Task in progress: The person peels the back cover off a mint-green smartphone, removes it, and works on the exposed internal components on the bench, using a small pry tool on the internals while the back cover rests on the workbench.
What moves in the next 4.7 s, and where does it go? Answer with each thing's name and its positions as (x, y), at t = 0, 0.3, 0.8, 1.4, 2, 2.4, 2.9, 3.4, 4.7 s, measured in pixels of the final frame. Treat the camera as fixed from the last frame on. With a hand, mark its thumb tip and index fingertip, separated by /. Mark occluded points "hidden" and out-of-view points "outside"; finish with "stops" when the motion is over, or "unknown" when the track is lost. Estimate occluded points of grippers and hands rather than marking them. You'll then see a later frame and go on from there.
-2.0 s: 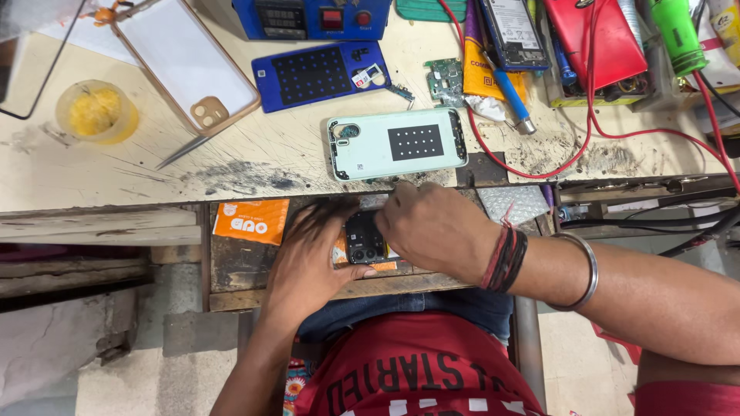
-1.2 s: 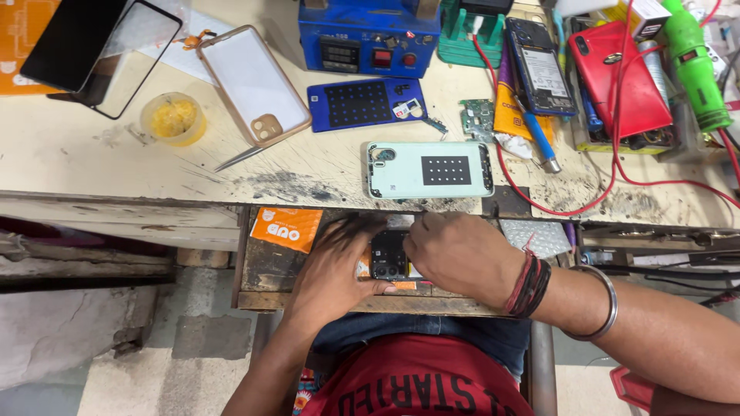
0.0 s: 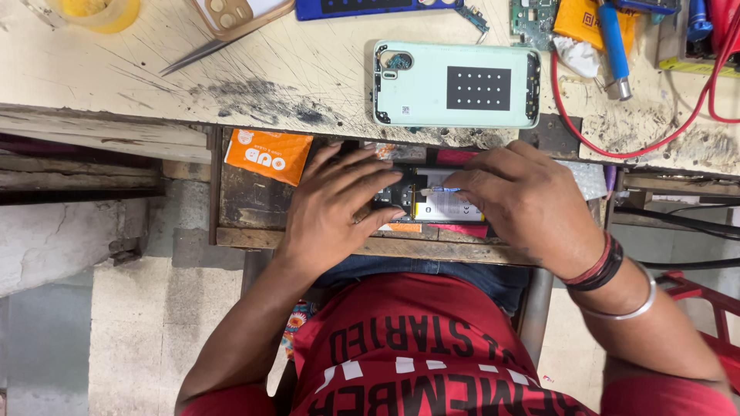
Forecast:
small blue precision screwdriver: (446, 191) (443, 197) (484, 195) (479, 193) (456, 187) (435, 173) hidden hidden hidden
left hand: (401, 215)/(395, 176) (402, 204)/(400, 197) (402, 129)/(418, 114) (418, 123)/(435, 110) (384, 239)/(387, 151) (381, 235)/(388, 155) (380, 237)/(388, 160) stops
right hand: (472, 198)/(451, 181) (460, 205)/(453, 188) (488, 202)/(491, 187) (490, 201)/(492, 189) (478, 197)/(471, 180) (469, 188)/(448, 169) (446, 194)/(444, 188) (442, 184)/(451, 179) (430, 191)/(438, 184)

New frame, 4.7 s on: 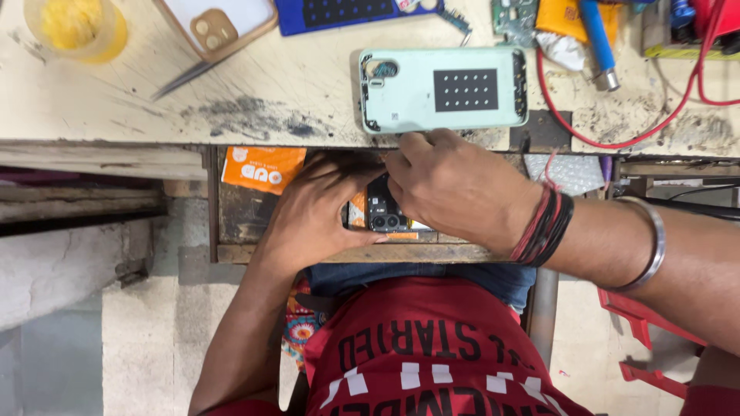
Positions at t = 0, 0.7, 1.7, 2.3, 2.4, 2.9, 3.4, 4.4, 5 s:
small blue precision screwdriver: hidden hidden hidden hidden hidden (449, 175) (414, 192) hidden hidden
left hand: (379, 241)/(379, 166) (380, 238)/(375, 165) (382, 244)/(371, 172) (381, 245)/(385, 168) (381, 244)/(386, 167) (385, 250)/(386, 166) (374, 190)/(372, 186) (383, 208)/(378, 196) (380, 206)/(377, 195)
right hand: (427, 194)/(435, 186) (411, 192)/(420, 183) (422, 200)/(428, 191) (435, 193)/(438, 185) (432, 200)/(434, 194) (467, 196)/(435, 181) (431, 200)/(426, 183) (441, 242)/(437, 230) (439, 227)/(451, 220)

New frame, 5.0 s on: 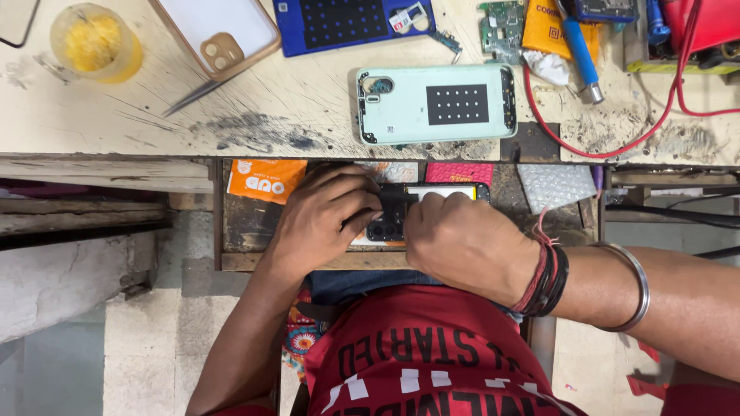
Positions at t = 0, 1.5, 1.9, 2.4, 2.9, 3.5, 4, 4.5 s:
small blue precision screwdriver: hidden hidden hidden hidden hidden (426, 214) (413, 206) (429, 235)
right hand: (436, 236)/(447, 229) (421, 241)/(430, 228) (421, 240)/(424, 225) (425, 237)/(425, 223) (428, 236)/(427, 223) (462, 237)/(436, 222) (428, 215)/(427, 199) (463, 243)/(444, 234)

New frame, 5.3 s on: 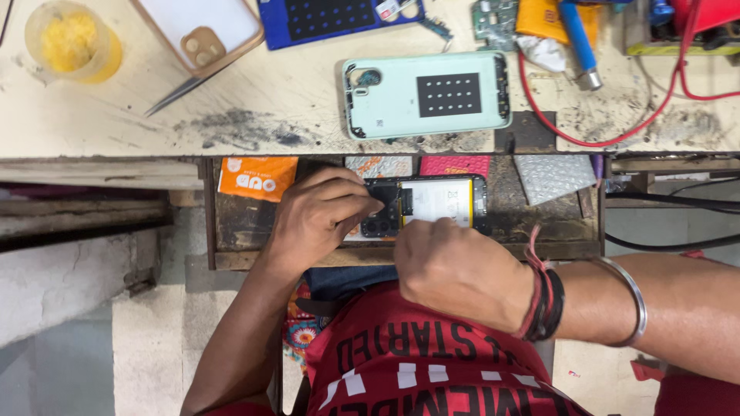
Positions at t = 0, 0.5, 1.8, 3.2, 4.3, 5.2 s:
right hand: (427, 263)/(436, 246) (417, 261)/(422, 238) (415, 259)/(425, 242) (408, 266)/(414, 242) (415, 254)/(423, 237) (424, 249)/(428, 237)

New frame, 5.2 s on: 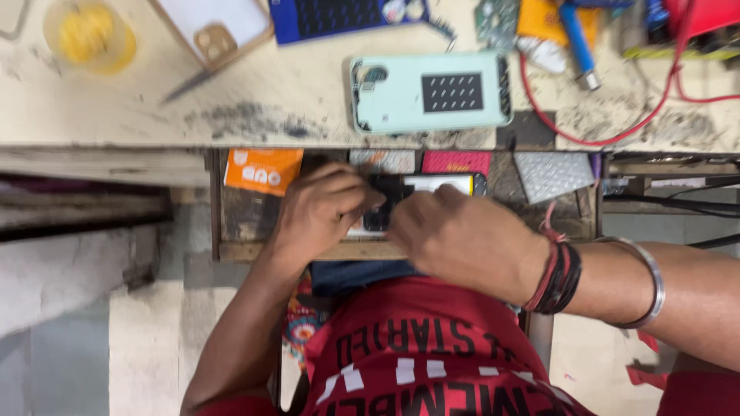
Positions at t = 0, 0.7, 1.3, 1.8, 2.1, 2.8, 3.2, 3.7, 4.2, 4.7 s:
small blue precision screwdriver: hidden hidden (418, 212) (399, 197) (436, 196) (461, 195) (443, 197) (402, 176) hidden hidden
left hand: (372, 205)/(380, 197) (366, 203)/(379, 197) (376, 199)/(375, 192) (371, 196)/(368, 184) (382, 199)/(381, 191) (383, 107)/(415, 83) (383, 248)/(370, 163) (382, 240)/(371, 155) (384, 238)/(365, 167) (381, 236)/(361, 167)
right hand: (424, 244)/(429, 232) (440, 239)/(434, 225) (436, 220)/(431, 206) (414, 205)/(412, 190) (453, 203)/(452, 192) (471, 200)/(473, 190) (461, 203)/(452, 189) (432, 183)/(416, 169) (398, 196)/(394, 182) (387, 187)/(399, 177)

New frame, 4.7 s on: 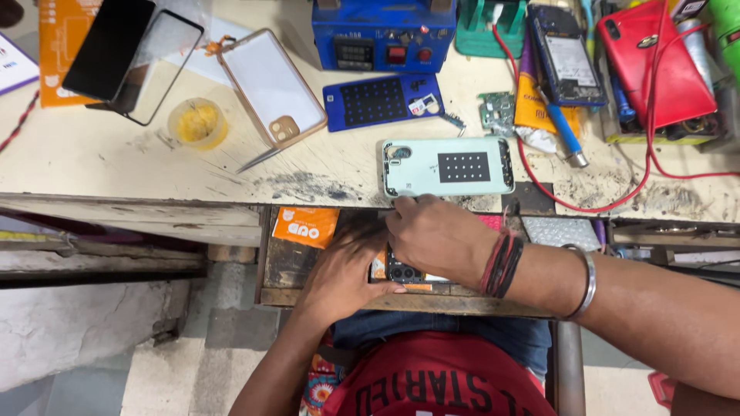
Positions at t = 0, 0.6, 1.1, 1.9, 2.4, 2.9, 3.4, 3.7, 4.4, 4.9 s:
small blue precision screwdriver: hidden hidden hidden hidden hidden hidden (424, 237) (422, 254) (484, 260) (471, 260)
left hand: (404, 293)/(388, 229) (402, 291)/(384, 232) (402, 293)/(386, 226) (397, 293)/(381, 243) (403, 294)/(384, 227) (406, 296)/(394, 218) (405, 281)/(394, 223) (390, 262)/(389, 254) (423, 169)/(443, 153) (401, 295)/(396, 229)
right hand: (410, 246)/(421, 238) (406, 244)/(413, 236) (409, 244)/(419, 236) (407, 256)/(410, 243) (409, 254)/(408, 241) (425, 246)/(416, 232) (453, 246)/(428, 234) (435, 261)/(427, 247) (488, 265)/(487, 253) (484, 269)/(474, 254)

